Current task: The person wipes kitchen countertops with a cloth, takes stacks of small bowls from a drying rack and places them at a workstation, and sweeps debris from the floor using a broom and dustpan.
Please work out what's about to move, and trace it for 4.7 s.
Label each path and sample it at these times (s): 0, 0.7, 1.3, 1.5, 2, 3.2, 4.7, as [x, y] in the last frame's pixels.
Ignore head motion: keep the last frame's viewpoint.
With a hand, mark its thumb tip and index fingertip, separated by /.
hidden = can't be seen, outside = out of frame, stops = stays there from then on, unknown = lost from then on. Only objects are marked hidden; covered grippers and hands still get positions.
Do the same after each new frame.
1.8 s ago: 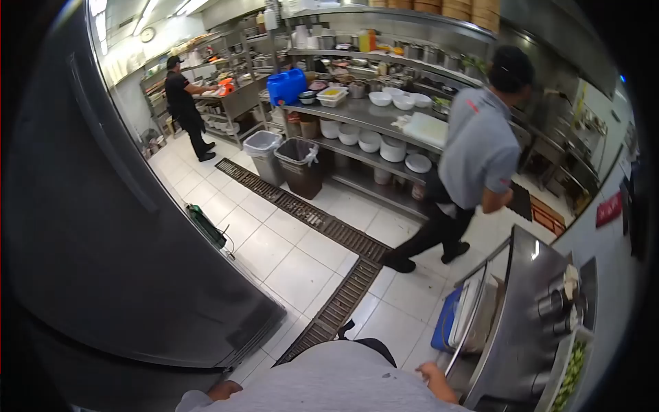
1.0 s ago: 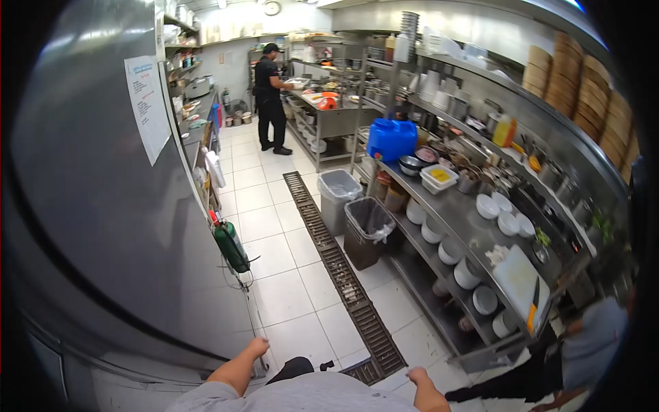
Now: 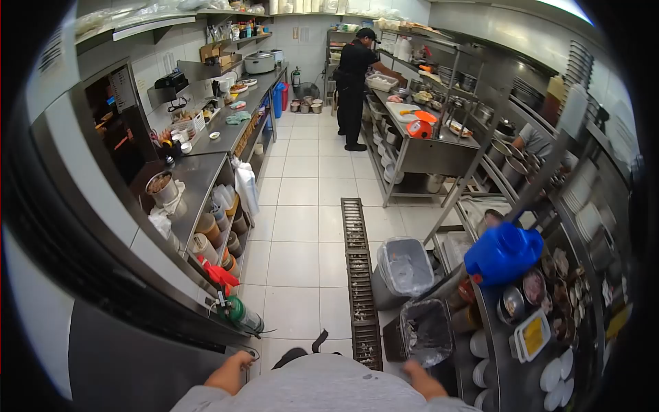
large green cloth: [238, 117] [238, 117] [238, 117] [238, 117] [253, 111] [264, 80] [277, 74]
left hand: [254, 361]/[253, 364] [248, 242]/[247, 242] [260, 162]/[258, 163] [249, 121]/[247, 122] [257, 105]/[254, 103] [269, 76]/[265, 74] [281, 70]/[279, 68]
right hand: [399, 370]/[402, 371] [375, 296]/[373, 297] [331, 138]/[331, 139] [324, 144]/[326, 146] [332, 138]/[335, 141] [314, 96]/[315, 97] [316, 83]/[315, 85]

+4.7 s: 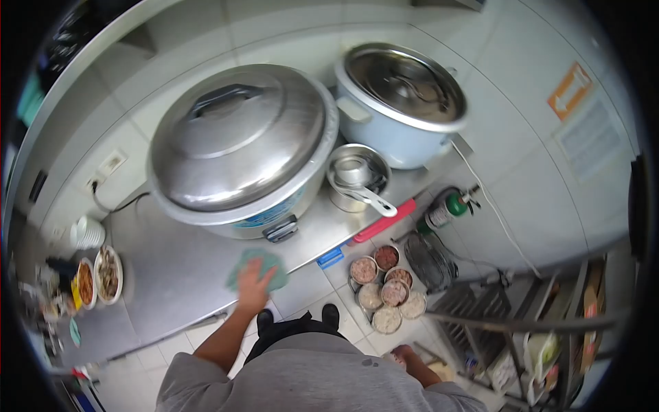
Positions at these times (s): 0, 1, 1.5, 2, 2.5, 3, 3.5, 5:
large green cloth: [256, 271] [163, 299] [163, 299] [163, 299] [148, 317] [102, 345] [73, 342] [71, 344]
yellow glove box: [76, 294] [76, 294] [76, 294] [76, 294] [76, 294] [76, 294] [76, 294] [79, 308]
left hand: [262, 292]/[272, 271] [147, 380]/[136, 372] [145, 378]/[136, 371] [151, 382]/[144, 379] outside [131, 407]/[131, 405] outside [112, 392]/[111, 389]
right hand: [392, 357]/[387, 351] [144, 325]/[139, 300] unknown

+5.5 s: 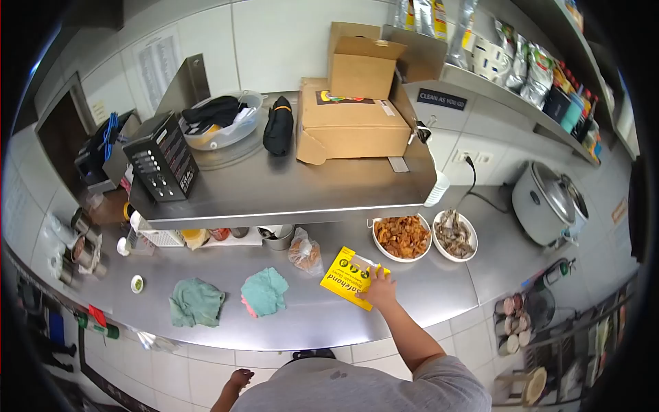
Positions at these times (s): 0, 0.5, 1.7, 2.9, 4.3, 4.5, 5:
yellow glove box: [353, 278] [360, 290] [412, 28] [412, 28] [412, 28] [412, 28] hidden
left hand: [255, 375]/[253, 375] [239, 366]/[237, 369] [250, 397]/[253, 404] [147, 398]/[149, 401] [74, 276]/[76, 271] [79, 271]/[79, 266] [77, 271]/[77, 270]
right hand: [358, 297]/[374, 268] [374, 302]/[383, 288] [331, 304]/[349, 255] [102, 319]/[97, 313] [76, 260]/[82, 256] [90, 270]/[94, 265] [169, 299]/[179, 301]

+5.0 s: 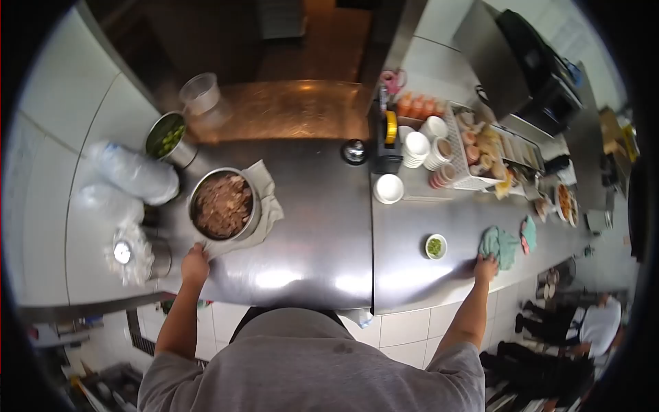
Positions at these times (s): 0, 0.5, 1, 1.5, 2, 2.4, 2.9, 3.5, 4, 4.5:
large green cloth: [497, 247] [474, 303] [310, 179] [232, 146] [258, 157] [305, 228] [311, 230] [215, 210] [252, 288] [210, 261]
steel pot of meat: [223, 205] [223, 205] [223, 205] [223, 205] [223, 205] [207, 224] [233, 152] [237, 136] stops
off-white rag: [263, 206] [263, 206] [263, 206] [263, 206] [263, 206] [256, 244] [254, 188] [241, 167] stops
left hand: [205, 253]/[200, 250] [183, 260]/[178, 254] [184, 257]/[179, 250] [185, 255]/[180, 249] [183, 255]/[179, 246] [217, 265]/[191, 248] [237, 190]/[209, 180] [210, 272]/[206, 254] [192, 295]/[194, 285] [221, 277]/[242, 255]
right hand: [480, 255]/[492, 254] [518, 299]/[525, 286] [281, 182]/[295, 159] [214, 151]/[210, 144] [244, 160]/[243, 148] [297, 248]/[295, 233] [298, 238]/[295, 223] [200, 216]/[200, 200] [237, 302]/[235, 292] [192, 284]/[192, 262]

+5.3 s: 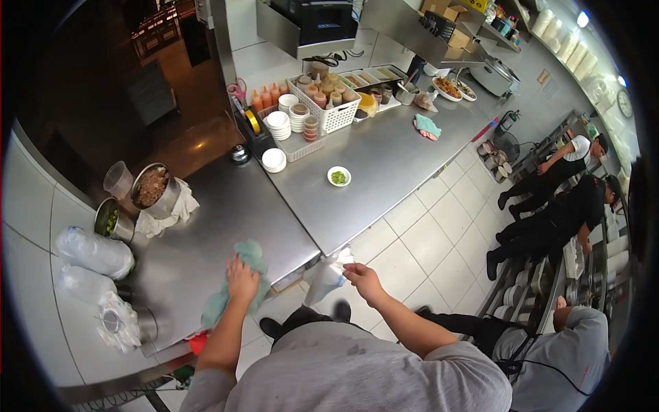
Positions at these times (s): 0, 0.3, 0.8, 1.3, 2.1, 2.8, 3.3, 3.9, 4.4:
large green cloth: [238, 283] [290, 250] [238, 229] [353, 191] [391, 152] [392, 152] [393, 149] [393, 146] [389, 123]
short stack of small white bowls: [274, 160] [274, 160] [274, 160] [274, 160] [274, 160] [277, 158] [277, 158] [288, 116] [289, 124]
left hand: [257, 271]/[247, 258] [314, 237]/[302, 224] [239, 212]/[223, 213] [337, 165]/[331, 159] [287, 109]/[274, 94] [290, 163]/[279, 157] [290, 164]/[277, 159] [300, 128]/[285, 112] [331, 305]/[304, 309]
right hand: [345, 273]/[345, 266] [381, 235]/[377, 229] [334, 170]/[334, 169] [346, 198]/[351, 179] [394, 156]/[398, 140] [395, 155]/[399, 139] unknown

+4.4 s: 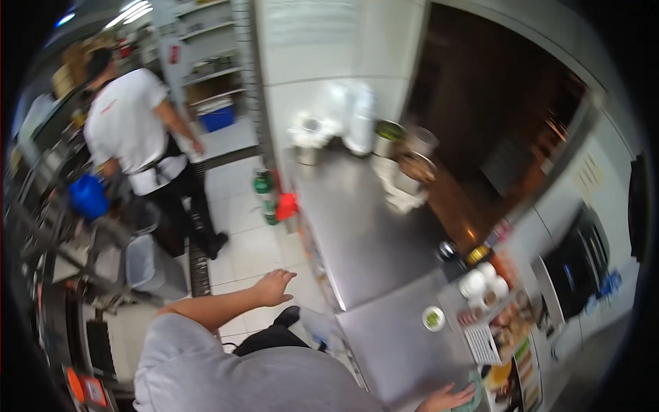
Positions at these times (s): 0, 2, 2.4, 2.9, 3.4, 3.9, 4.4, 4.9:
left hand: [290, 297]/[294, 273] [152, 195]/[152, 197] [164, 111]/[164, 112] [153, 128]/[153, 131] [162, 89]/[162, 89] [164, 87]/[164, 89] [166, 86]/[165, 87] [161, 91]/[160, 93]
right hand: [457, 380]/[474, 384] [221, 155]/[224, 157] [217, 131]/[221, 133] [187, 103]/[189, 104] [199, 113]/[202, 114] [194, 96]/[195, 96] [195, 97]/[196, 98] [175, 86]/[174, 87]

